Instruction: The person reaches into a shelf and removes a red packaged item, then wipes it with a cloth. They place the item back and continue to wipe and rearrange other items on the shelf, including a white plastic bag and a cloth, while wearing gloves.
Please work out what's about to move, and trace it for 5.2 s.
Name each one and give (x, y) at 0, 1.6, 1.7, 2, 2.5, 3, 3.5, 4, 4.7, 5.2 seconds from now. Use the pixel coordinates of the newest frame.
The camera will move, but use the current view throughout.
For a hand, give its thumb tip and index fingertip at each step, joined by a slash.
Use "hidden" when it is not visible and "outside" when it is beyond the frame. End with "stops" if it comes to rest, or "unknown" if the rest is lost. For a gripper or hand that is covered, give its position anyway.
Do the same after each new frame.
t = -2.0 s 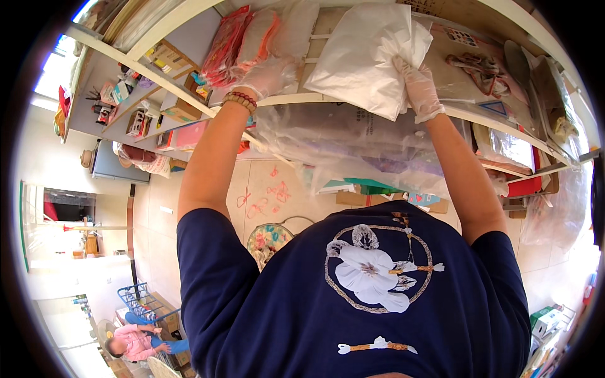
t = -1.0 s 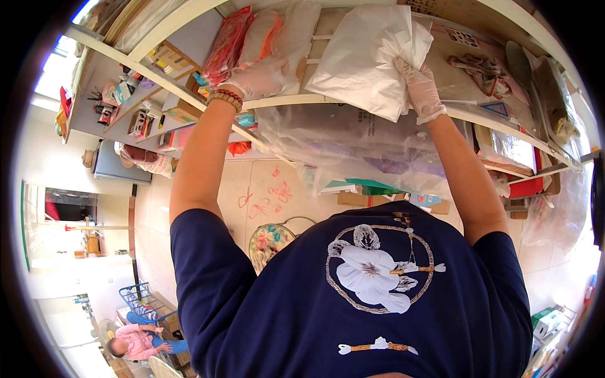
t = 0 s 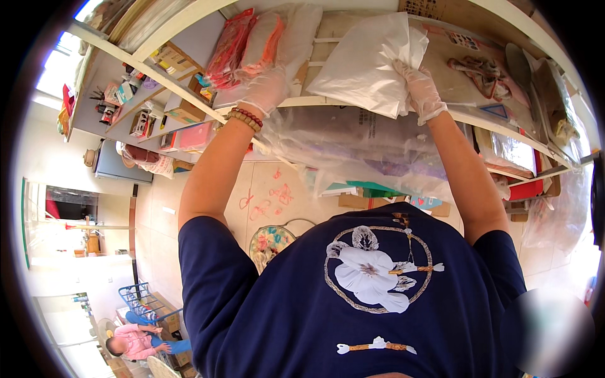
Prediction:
small stack of white plastic bags: (369, 64) (356, 54) stops
large stack of translucent white plastic bags: (300, 40) (296, 41) (296, 40) (300, 33) (289, 40) (359, 74) (364, 78) (370, 80) (365, 13) (370, 77)
orange-edged bags in clear wrapper: (263, 43) (264, 35) (264, 34) (258, 32) (248, 44) (251, 42) (258, 46) stops
left hand: (286, 85)/(291, 55) (282, 62)/(282, 52) (279, 63)/(281, 53) (283, 50)/(287, 33) (271, 52)/(272, 35) (283, 40)/(285, 29) (314, 67)/(297, 59) (305, 57)/(302, 65) (286, 2)/(295, 4) (320, 100)/(313, 112)
right hand: (395, 61)/(391, 60) (289, 65)/(288, 68) (288, 66)/(288, 69) (287, 69)/(289, 70) (278, 55)/(282, 58) (407, 69)/(408, 76) (418, 69)/(412, 76) (410, 42)/(407, 44) (440, 9)/(432, 3) (425, 91)/(426, 95)

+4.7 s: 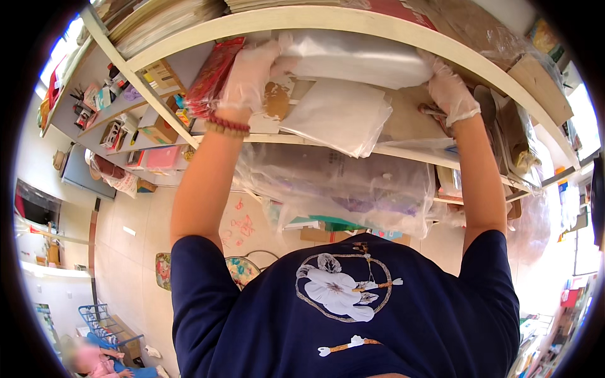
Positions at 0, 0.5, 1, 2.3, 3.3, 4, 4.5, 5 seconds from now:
large stack of translucent white plastic bags: (352, 59) (346, 120) (346, 122) (332, 144) (412, 136) (336, 130) stops
left hand: (282, 39)/(288, 41) (295, 138)/(288, 149) (294, 140)/(294, 141) (290, 132)/(300, 127) (321, 107)/(302, 100) (301, 117)/(307, 121) (308, 123)/(311, 127) (307, 131)/(310, 127)
right hand: (420, 58)/(412, 51) (394, 134)/(394, 137) (391, 128)/(395, 126) (416, 139)/(356, 134) (433, 139)/(428, 136) (354, 122)/(350, 131) (390, 147)/(384, 130) (412, 135)/(402, 154)

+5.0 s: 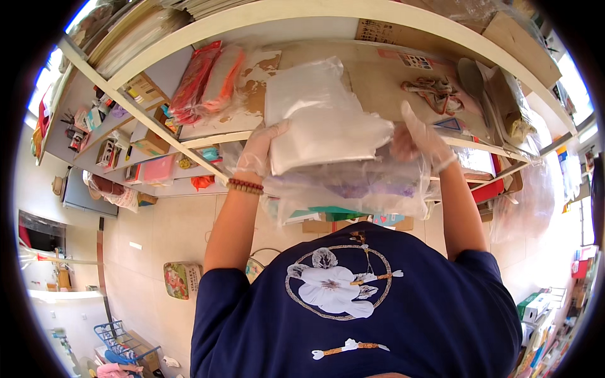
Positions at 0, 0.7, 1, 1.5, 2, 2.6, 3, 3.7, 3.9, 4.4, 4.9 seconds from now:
large stack of translucent white plastic bags: (320, 118) (313, 151) (314, 135) (291, 92) (202, 81) (200, 83) (205, 77) (226, 65) stops
large gray ladle: (473, 83) (473, 83) (473, 83) (473, 83) (473, 83) (473, 83) (473, 83) (471, 83) (469, 80) (472, 80) (518, 88)
left hand: (289, 122)/(293, 119) (290, 165)/(281, 138) (264, 126)/(268, 114) (229, 100)/(211, 85) (209, 102)/(197, 98) (199, 102)/(195, 91) (203, 108)/(202, 96) (332, 98)/(325, 92) (329, 98)/(319, 95) (326, 99)/(313, 99) (331, 98)/(313, 102)
right hand: (395, 114)/(390, 134) (339, 163)/(330, 165) (344, 144)/(335, 145) (318, 92)/(308, 99) (216, 68)/(220, 69) (222, 72)/(228, 66) (312, 71)/(313, 67) (479, 114)/(482, 113) (472, 108)/(477, 107) (478, 96)/(472, 103) (523, 98)/(517, 101)

